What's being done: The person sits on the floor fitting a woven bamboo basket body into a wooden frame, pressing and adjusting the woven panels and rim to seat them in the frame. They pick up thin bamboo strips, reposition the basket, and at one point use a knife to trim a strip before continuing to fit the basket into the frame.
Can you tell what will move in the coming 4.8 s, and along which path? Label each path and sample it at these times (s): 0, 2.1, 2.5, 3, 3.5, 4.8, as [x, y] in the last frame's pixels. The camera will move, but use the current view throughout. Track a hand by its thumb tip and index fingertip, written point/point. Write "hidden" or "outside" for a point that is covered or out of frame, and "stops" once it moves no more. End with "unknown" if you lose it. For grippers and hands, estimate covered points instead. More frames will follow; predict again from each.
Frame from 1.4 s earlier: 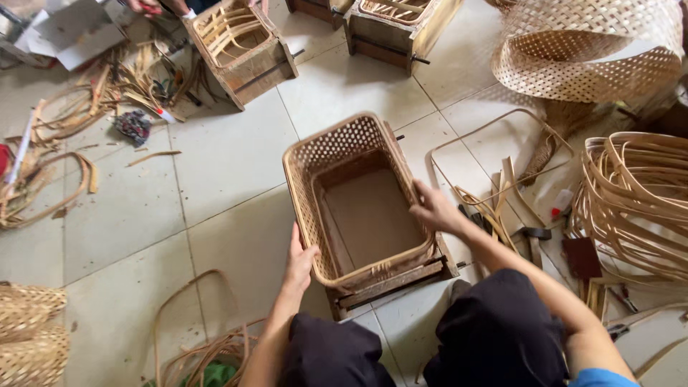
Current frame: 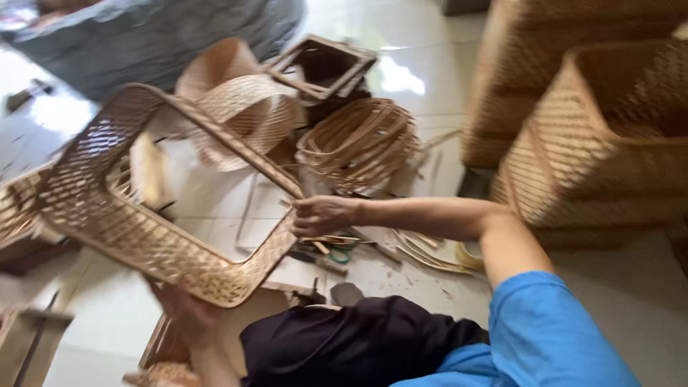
reddish wooden mold frame with bolts: [215, 339] [215, 339] [215, 339] [235, 321] [238, 323] [260, 339]
left hand: [175, 281]/[152, 265] outside outside outside outside outside
right hand: [302, 225]/[301, 225] [444, 86]/[428, 77] [349, 252]/[346, 255] [306, 317]/[275, 325] [307, 323]/[289, 333] [352, 297]/[337, 281]

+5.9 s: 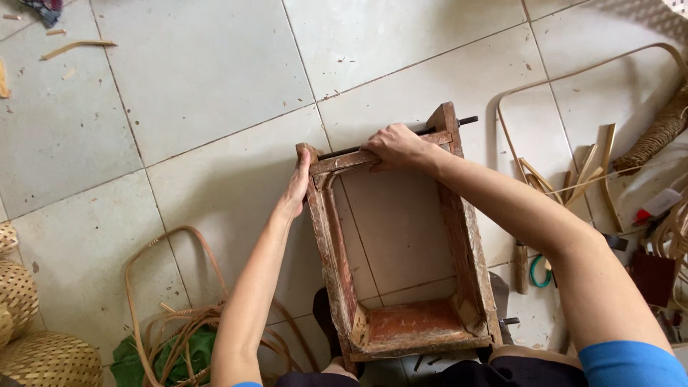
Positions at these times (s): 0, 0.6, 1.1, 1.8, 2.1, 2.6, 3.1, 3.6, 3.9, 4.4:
reddish wooden mold frame with bolts: [400, 249] [396, 257] [384, 254] [382, 253] [386, 251] [390, 240] [393, 229] [391, 231] [390, 232] [387, 246]
left hand: [308, 149]/[302, 144] [311, 157]/[310, 155] [297, 163]/[288, 164] [291, 164]/[284, 169] [293, 163]/[285, 166] [301, 147]/[292, 149] [302, 144]/[292, 148] [306, 148]/[289, 150] [307, 150]/[295, 151] [300, 160]/[297, 156]
right hand: [363, 173]/[370, 146] [456, 150]/[445, 140] [468, 132]/[453, 127] [467, 135]/[447, 129] [465, 132]/[445, 126] [468, 118]/[450, 113] [468, 117]/[448, 109] [467, 120]/[448, 114] [466, 120]/[446, 114] [461, 131]/[447, 122]

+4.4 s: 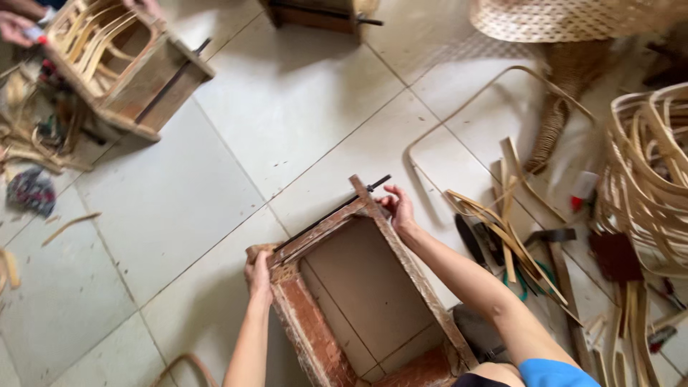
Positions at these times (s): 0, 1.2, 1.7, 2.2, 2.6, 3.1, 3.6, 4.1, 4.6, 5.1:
reddish wooden mold frame with bolts: [365, 301] [373, 310] [364, 309] [367, 300] [361, 302] [365, 299] [340, 258] [326, 264] stops
right hand: [391, 177]/[379, 173] [349, 200]/[354, 200] [352, 204]/[364, 208] [355, 201]/[360, 196] [361, 189]/[370, 193] [444, 337]/[440, 282] [426, 273]/[421, 239] [488, 309]/[472, 302] [478, 309]/[465, 298] [483, 311]/[470, 301]

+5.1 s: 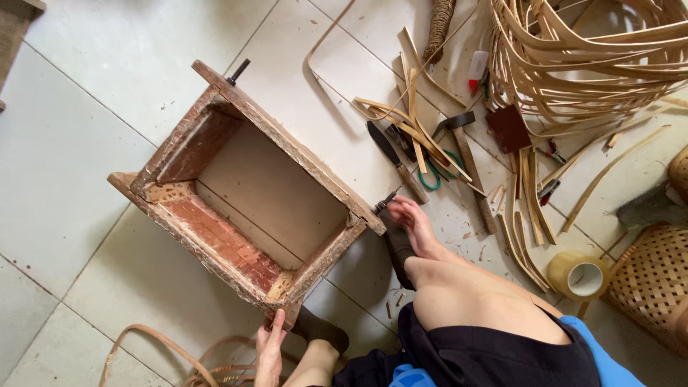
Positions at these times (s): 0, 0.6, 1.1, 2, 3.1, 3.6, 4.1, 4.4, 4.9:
reddish wooden mold frame with bolts: [249, 196] [248, 197] [252, 196] [268, 175] [248, 195] [263, 195] [261, 188] [261, 186] [252, 191]
left hand: [279, 313]/[277, 307] [289, 322]/[287, 313] [292, 320]/[289, 308] [290, 286]/[292, 281] unknown
right hand: [404, 202]/[394, 198] [402, 204]/[390, 198] [403, 204]/[389, 198] [406, 182]/[397, 175] [391, 202]/[382, 196] [403, 196]/[390, 192] [401, 191]/[385, 195] [405, 192]/[390, 193] [412, 198]/[399, 193]

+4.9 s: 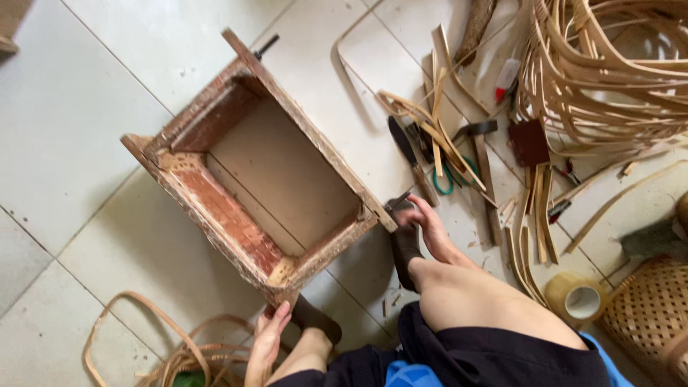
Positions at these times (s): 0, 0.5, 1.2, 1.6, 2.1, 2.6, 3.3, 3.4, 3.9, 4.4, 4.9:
dark metal socket wrench: [420, 143] [420, 143] [420, 143] [420, 143] [420, 143] [420, 143] [424, 143] [424, 141] [416, 182] [402, 199] [391, 209]
left hand: [284, 306]/[277, 294] [281, 309]/[270, 295] [274, 313]/[272, 302] [273, 315]/[267, 300] [275, 313]/[269, 300] [274, 305]/[269, 292] [275, 296]/[275, 289] [277, 294]/[277, 292] [287, 296]/[286, 298] [286, 299]/[291, 300] [289, 300]/[292, 301]
right hand: [420, 203]/[407, 196] [414, 204]/[397, 199] [403, 216]/[395, 209] [408, 216]/[398, 211] [380, 211]/[382, 211] [379, 211]/[379, 207] [400, 140]/[399, 135] [412, 134]/[413, 124] [425, 183]/[403, 180] [408, 192]/[386, 186] [388, 213]/[389, 210]

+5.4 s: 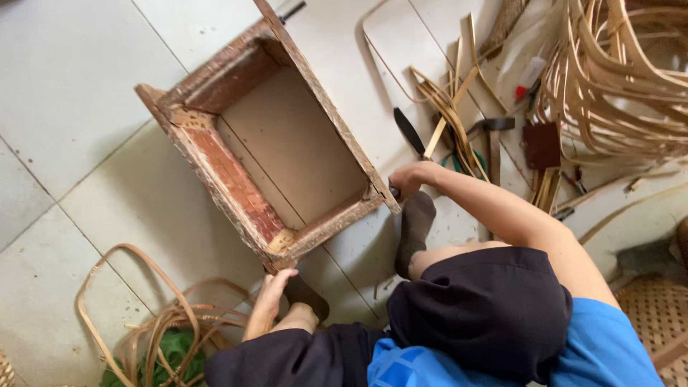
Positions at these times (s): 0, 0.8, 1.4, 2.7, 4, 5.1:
reddish wooden mold frame with bolts: [271, 140] [293, 146] [303, 154] [299, 160] [314, 155] [303, 161]
dark metal socket wrench: [399, 189] hidden hidden hidden hidden [351, 30]
left hand: [295, 271]/[296, 277] [306, 270]/[307, 267] [311, 273]/[310, 272] [312, 286]/[308, 294] [298, 240]/[281, 238] [198, 106]/[203, 115]
right hand: [403, 199]/[399, 195] [410, 194]/[403, 183] [409, 201]/[405, 193] [408, 207]/[398, 197] [399, 195]/[396, 186] [336, 41]/[324, 27]

